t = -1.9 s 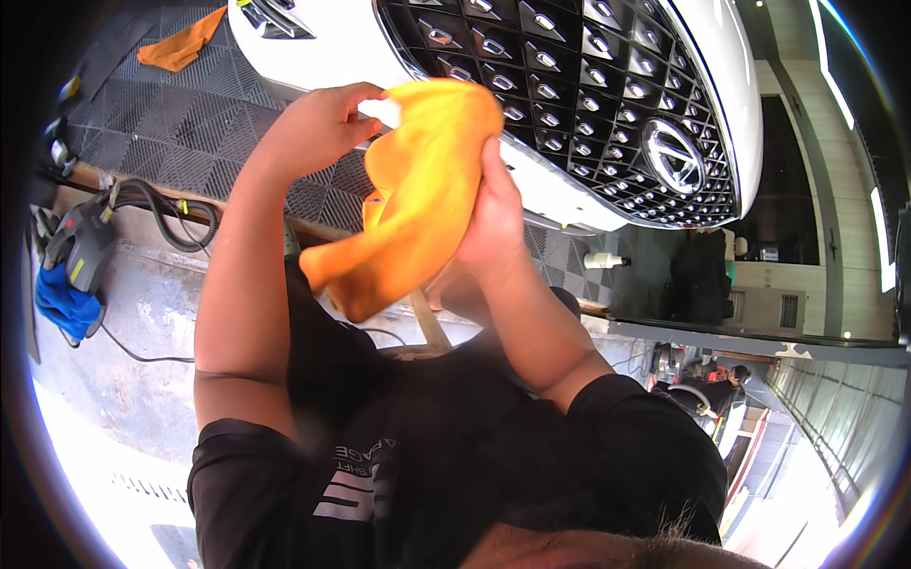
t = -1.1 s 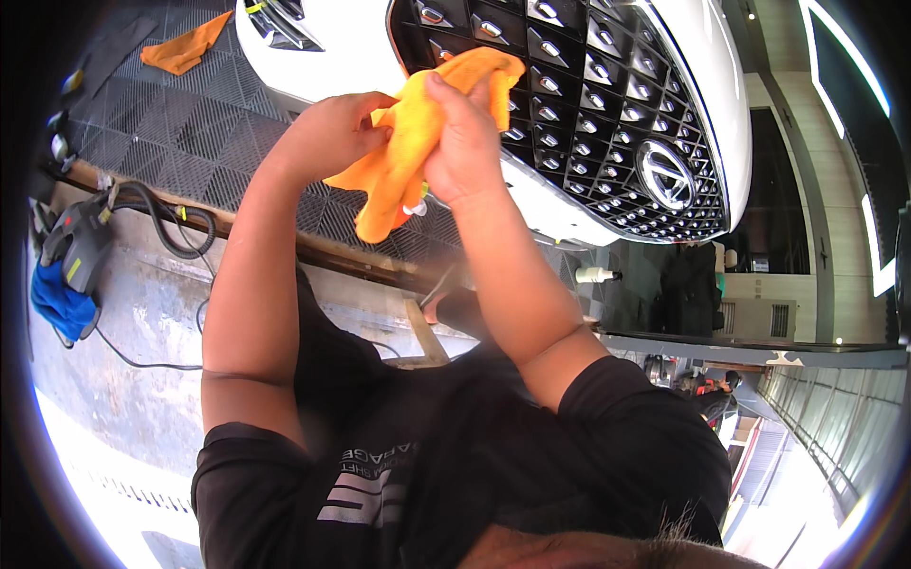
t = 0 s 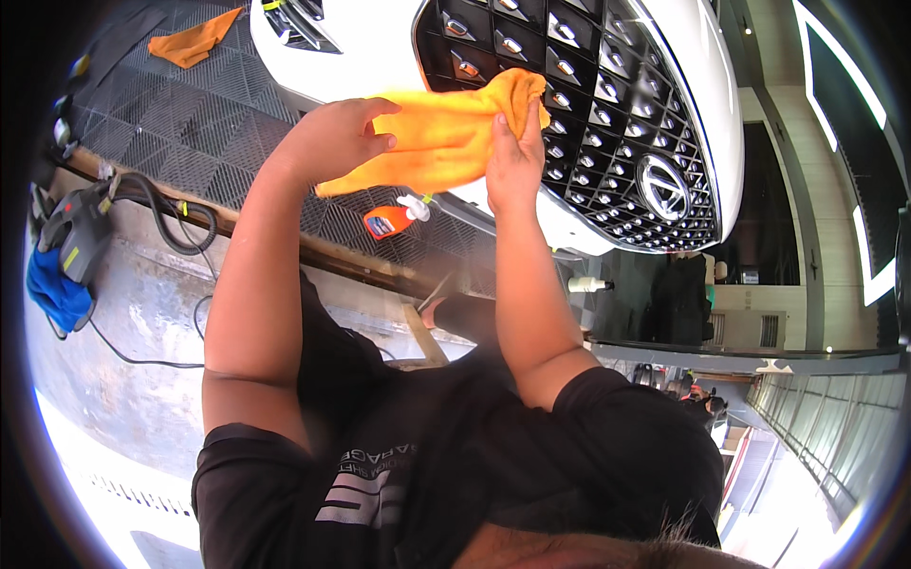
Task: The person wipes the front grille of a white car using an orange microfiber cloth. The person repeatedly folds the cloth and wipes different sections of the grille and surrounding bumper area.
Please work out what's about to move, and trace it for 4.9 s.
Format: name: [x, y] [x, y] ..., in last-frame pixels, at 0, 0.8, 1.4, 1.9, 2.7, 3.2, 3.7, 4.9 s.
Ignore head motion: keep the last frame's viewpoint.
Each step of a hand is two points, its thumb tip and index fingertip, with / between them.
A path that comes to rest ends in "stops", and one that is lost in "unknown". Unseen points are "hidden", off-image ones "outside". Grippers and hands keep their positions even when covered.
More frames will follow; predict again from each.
orange microfiber cloth: [438, 135] [450, 236] [494, 178] [492, 194] [446, 60] [462, 164] [462, 163] [446, 85]
left hand: [385, 136]/[389, 105] [475, 198]/[472, 194] [532, 123]/[538, 113] [560, 146]/[536, 121] [455, 110]/[437, 84] [489, 112]/[473, 91] [486, 95]/[474, 75] [447, 110]/[449, 72]
right hand: [499, 109]/[522, 88] [505, 203]/[498, 172] [548, 274]/[559, 243] [551, 332]/[558, 316] [539, 326]/[552, 310] stops

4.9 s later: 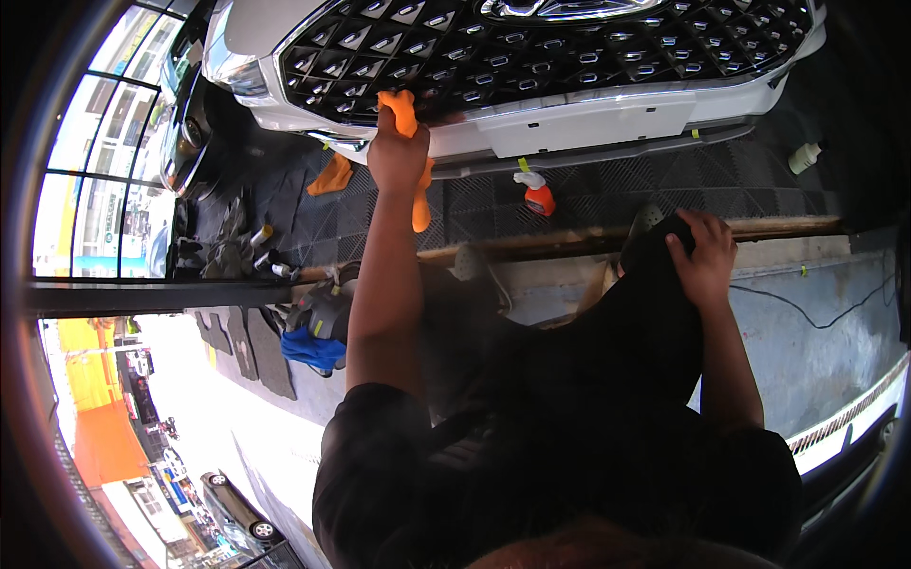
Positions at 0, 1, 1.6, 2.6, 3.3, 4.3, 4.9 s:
orange microfiber cloth: [404, 117] [458, 149] [464, 160] [420, 85] [426, 176] [421, 167] [425, 157]
left hand: [422, 126]/[399, 108] [410, 86]/[420, 87] [451, 113]/[440, 101] [444, 102]/[421, 95] [434, 103]/[408, 87] [409, 109]/[382, 90] [418, 92]/[385, 71]

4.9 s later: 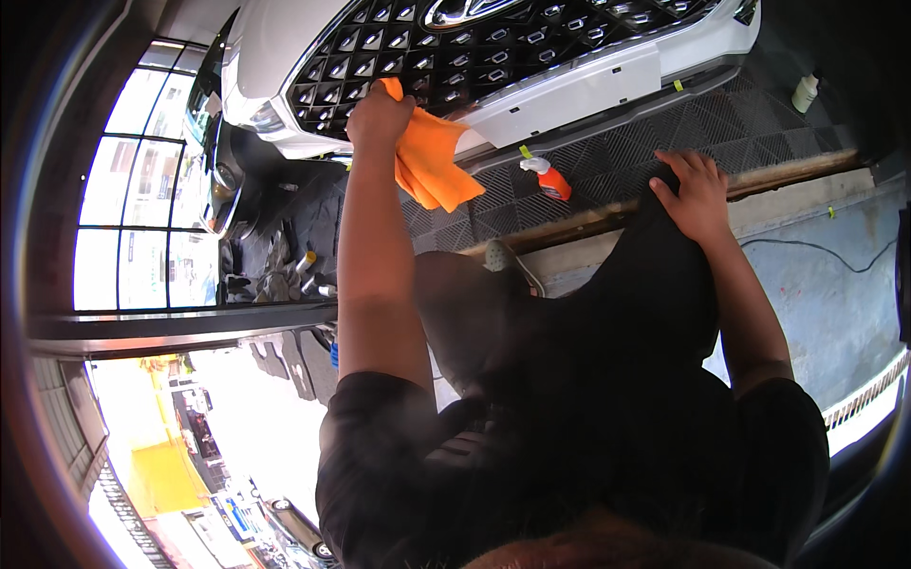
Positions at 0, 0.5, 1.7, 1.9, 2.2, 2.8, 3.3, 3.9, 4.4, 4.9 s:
orange microfiber cloth: [427, 156] [433, 193] [483, 195] [475, 201] [463, 173] [417, 158] [463, 178] [459, 139] [453, 134] [428, 127]
left hand: [408, 102]/[378, 91] [380, 144]/[389, 133] [408, 175]/[454, 146] [405, 151]/[429, 144] [421, 145]/[447, 135] [400, 165]/[416, 140] [435, 160]/[468, 144] [475, 172]/[493, 152] [479, 180]/[492, 158] [480, 182]/[488, 160]
right hand: [658, 184]/[663, 155] [669, 190]/[672, 161] [528, 163]/[518, 119] [480, 189]/[468, 178] [467, 159]/[450, 138] [380, 109]/[374, 100] [420, 134]/[425, 114] [433, 117]/[426, 77] [420, 88]/[411, 78] [392, 79]/[381, 84]

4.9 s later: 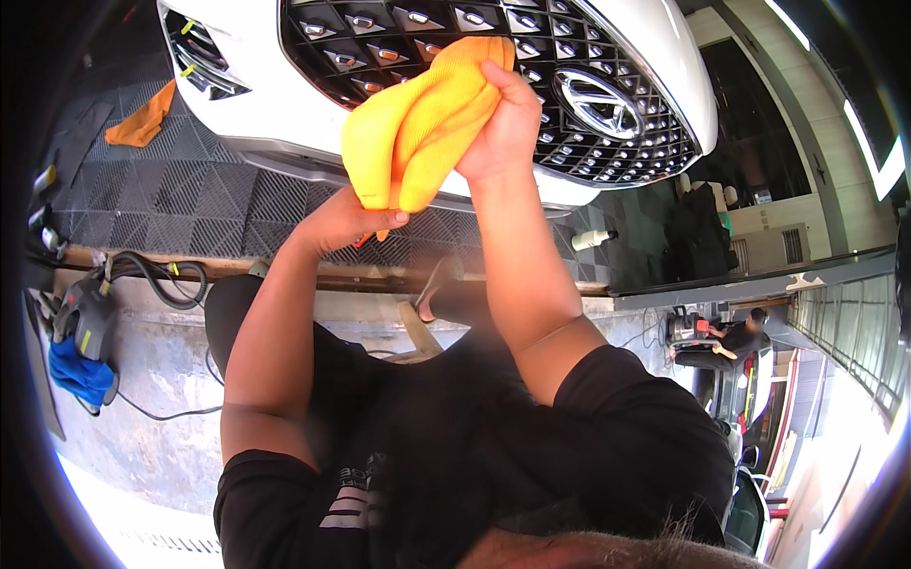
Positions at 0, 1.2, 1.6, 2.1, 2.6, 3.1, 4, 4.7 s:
orange microfiber cloth: [420, 125] [378, 143] [464, 225] [469, 282] [480, 170] [461, 182] [474, 143] [434, 122]
left hand: [409, 219]/[408, 195] [383, 244]/[389, 212] [334, 143]/[342, 120] [460, 212]/[467, 218] [474, 104]/[476, 102] [453, 117]/[465, 115] [501, 32]/[499, 41] [463, 84]/[450, 78]
right hand: [492, 66]/[458, 47] [419, 98]/[416, 69] [525, 199]/[472, 169] [507, 223]/[484, 200] [458, 267]/[453, 245] [450, 268]/[440, 244] [450, 270]/[441, 234] [459, 272]/[449, 241]

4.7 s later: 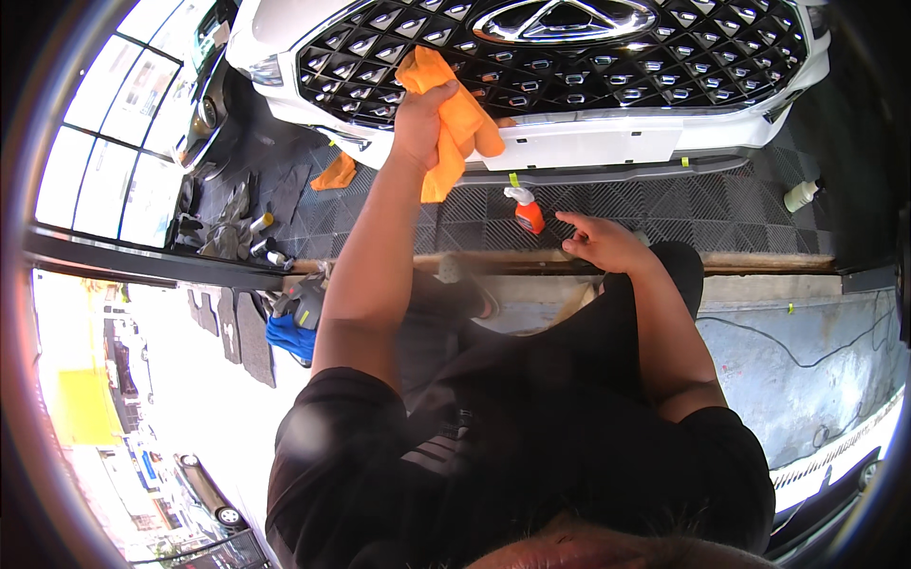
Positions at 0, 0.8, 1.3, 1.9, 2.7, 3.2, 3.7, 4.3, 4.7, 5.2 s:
orange microfiber cloth: [455, 122] [421, 149] [428, 139] [466, 132] [431, 103] [445, 114] [439, 140] [469, 211] [474, 230] [504, 134]
left hand: [452, 84]/[453, 82] [421, 116]/[407, 113] [416, 109]/[399, 108] [448, 88]/[422, 93] [419, 72]/[397, 52] [434, 70]/[409, 72] [415, 102]/[391, 99] [417, 197]/[443, 149] [445, 191]/[461, 175] [495, 193]/[498, 176]
right hand: [565, 246]/[560, 215] [565, 249]/[557, 217] [566, 249]/[559, 217] [561, 247]/[553, 213] [552, 244]/[538, 211] [557, 244]/[553, 210] [571, 241]/[566, 204] [503, 179]/[498, 123] [495, 199]/[482, 172] [478, 77]/[503, 29]

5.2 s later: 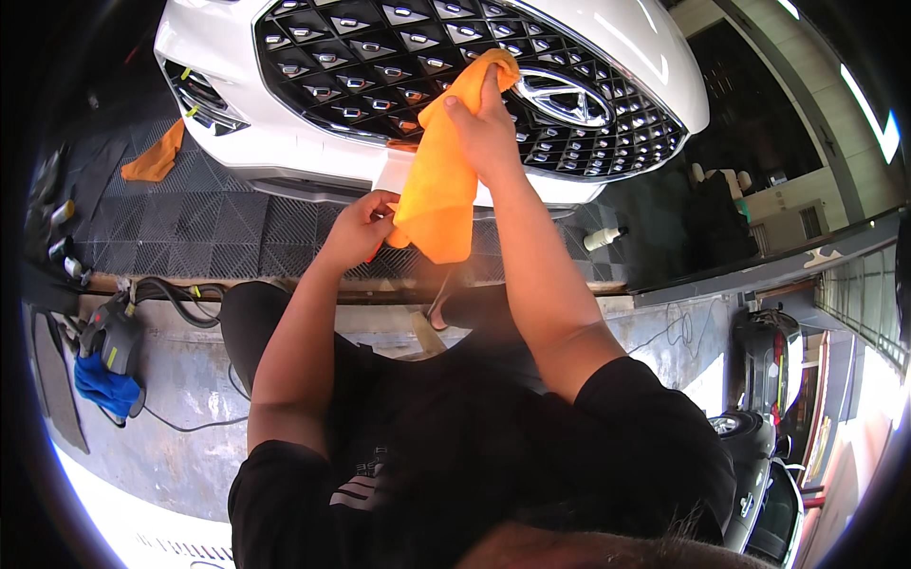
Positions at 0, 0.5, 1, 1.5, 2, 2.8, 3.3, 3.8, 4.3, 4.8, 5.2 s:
orange microfiber cloth: [444, 164] [420, 151] [481, 150] [402, 158] [416, 167] [416, 162] [468, 143] [468, 157] [442, 150] [489, 136] [475, 120]
left hand: [396, 218]/[397, 200] [401, 236]/[398, 216] [394, 252]/[397, 225] [399, 247]/[399, 220] [402, 254]/[399, 231] [393, 259]/[389, 237] [406, 261]/[407, 230] [389, 255]/[387, 224] [396, 260]/[395, 228] stops
right hand: [451, 103]/[488, 72] [447, 119]/[482, 81] [506, 106]/[512, 75] [429, 120]/[447, 83] [438, 130]/[455, 89] [436, 139]/[464, 102] [480, 98]/[504, 66] [487, 114]/[512, 83] [473, 122]/[500, 91] [512, 89]/[537, 59] [511, 79]/[538, 46]

